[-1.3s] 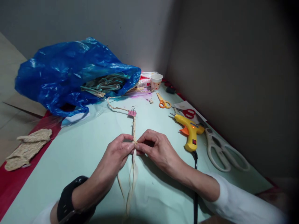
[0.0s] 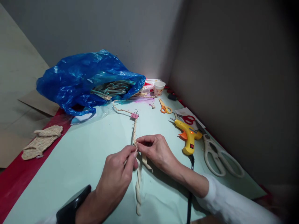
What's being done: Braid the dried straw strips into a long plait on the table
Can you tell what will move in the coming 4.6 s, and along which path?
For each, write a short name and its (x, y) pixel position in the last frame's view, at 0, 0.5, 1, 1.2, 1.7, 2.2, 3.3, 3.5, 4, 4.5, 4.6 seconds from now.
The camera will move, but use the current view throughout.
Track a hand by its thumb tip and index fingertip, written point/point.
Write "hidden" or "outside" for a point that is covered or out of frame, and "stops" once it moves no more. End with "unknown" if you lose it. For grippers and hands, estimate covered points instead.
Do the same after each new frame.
left hand: (136, 152)/(139, 156) (133, 160)/(138, 162) (134, 151)/(135, 154) (139, 144)/(138, 144) (143, 145)/(144, 148) (142, 142)/(138, 151) (141, 145)/(139, 133) (140, 146)/(138, 132) (136, 146)/(138, 137) (139, 152)/(141, 162) (138, 153)/(142, 158)
right hand: (137, 145)/(136, 150) (138, 143)/(135, 150) (138, 142)/(137, 148) (138, 141)/(136, 147) (144, 145)/(141, 150) (148, 150)/(147, 154) (141, 145)/(141, 157) (140, 145)/(144, 161) (140, 146)/(140, 156) (140, 143)/(143, 158) (138, 142)/(136, 152)

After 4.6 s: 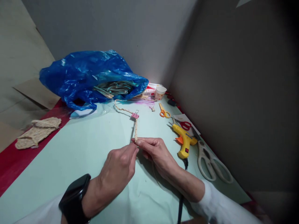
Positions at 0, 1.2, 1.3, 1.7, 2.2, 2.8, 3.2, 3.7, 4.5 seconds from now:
left hand: (137, 151)/(140, 157) (139, 149)/(135, 155) (139, 149)/(133, 155) (139, 151)/(133, 154) (137, 153)/(135, 156) (136, 157)/(131, 169) (140, 165)/(135, 175) (139, 152)/(136, 153) (137, 153)/(131, 159)
right hand: (138, 140)/(135, 151) (143, 154)/(139, 148) (145, 154)/(142, 154) (139, 162)/(137, 167) (137, 147)/(136, 155) (137, 151)/(143, 162) (137, 150)/(136, 159) (138, 154)/(136, 151) (143, 155)/(142, 160)

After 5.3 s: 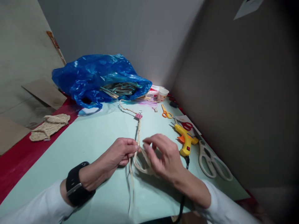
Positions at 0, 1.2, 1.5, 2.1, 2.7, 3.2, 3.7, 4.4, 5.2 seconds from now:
left hand: (140, 149)/(136, 152) (138, 164)/(142, 164) (140, 147)/(137, 153) (140, 149)/(140, 148) (145, 147)/(140, 153) (141, 148)/(139, 154) (141, 149)/(138, 154) (140, 152)/(139, 149) (141, 164)/(142, 170)
right hand: (145, 148)/(144, 146) (142, 147)/(137, 153) (141, 148)/(138, 154) (144, 149)/(141, 154) (147, 149)/(147, 157) (143, 153)/(141, 160) (141, 156)/(141, 154) (141, 149)/(139, 156) (142, 149)/(143, 155)

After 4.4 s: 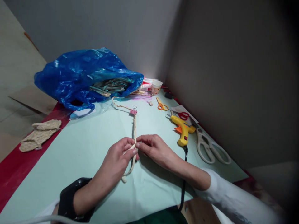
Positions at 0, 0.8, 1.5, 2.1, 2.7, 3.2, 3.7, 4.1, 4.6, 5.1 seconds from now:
left hand: (137, 148)/(135, 146) (138, 160)/(141, 166) (141, 145)/(137, 153) (139, 148)/(136, 155) (139, 147)/(137, 152) (137, 147)/(137, 157) (138, 158)/(139, 163) (137, 142)/(136, 146) (141, 146)/(138, 151) (140, 149)/(134, 156)
right hand: (137, 145)/(136, 152) (139, 146)/(139, 151) (139, 145)/(137, 148) (141, 155)/(141, 160) (140, 141)/(138, 144) (140, 146)/(147, 155) (137, 145)/(131, 147) (138, 145)/(136, 155) (139, 149)/(139, 145) (142, 151)/(143, 154)

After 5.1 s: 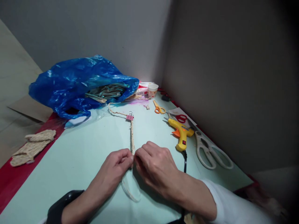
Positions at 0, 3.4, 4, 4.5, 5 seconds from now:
braided straw plait: (132, 134) hidden hidden (128, 133) (128, 122)
pink binder clip: (130, 118) (130, 118) (130, 118) (128, 117) (130, 105)
small red-handled scissors: (180, 118) (173, 102) (174, 107) stops
short straw offcut: hidden (177, 93) (174, 95) (172, 97) (172, 97)
right hand: (138, 160)/(139, 163) (181, 91)/(179, 94) (182, 95)/(177, 98) (130, 114)/(131, 115) (132, 103)/(132, 102)

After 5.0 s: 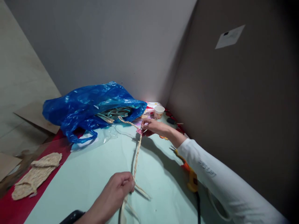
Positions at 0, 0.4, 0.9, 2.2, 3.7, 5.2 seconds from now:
braided straw plait: (137, 152) (141, 138) (140, 137) (142, 137) (141, 138) hidden
pink binder clip: (140, 131) (145, 120) (152, 127) (146, 140) (146, 141) (136, 141)
left hand: (138, 180)/(132, 192) (137, 159)/(132, 166) (139, 151)/(136, 158) stops
right hand: (141, 128)/(141, 128) (145, 118)/(144, 118) (153, 124)/(153, 124) (147, 138)/(147, 139) (148, 139)/(147, 140) (138, 138)/(136, 143)

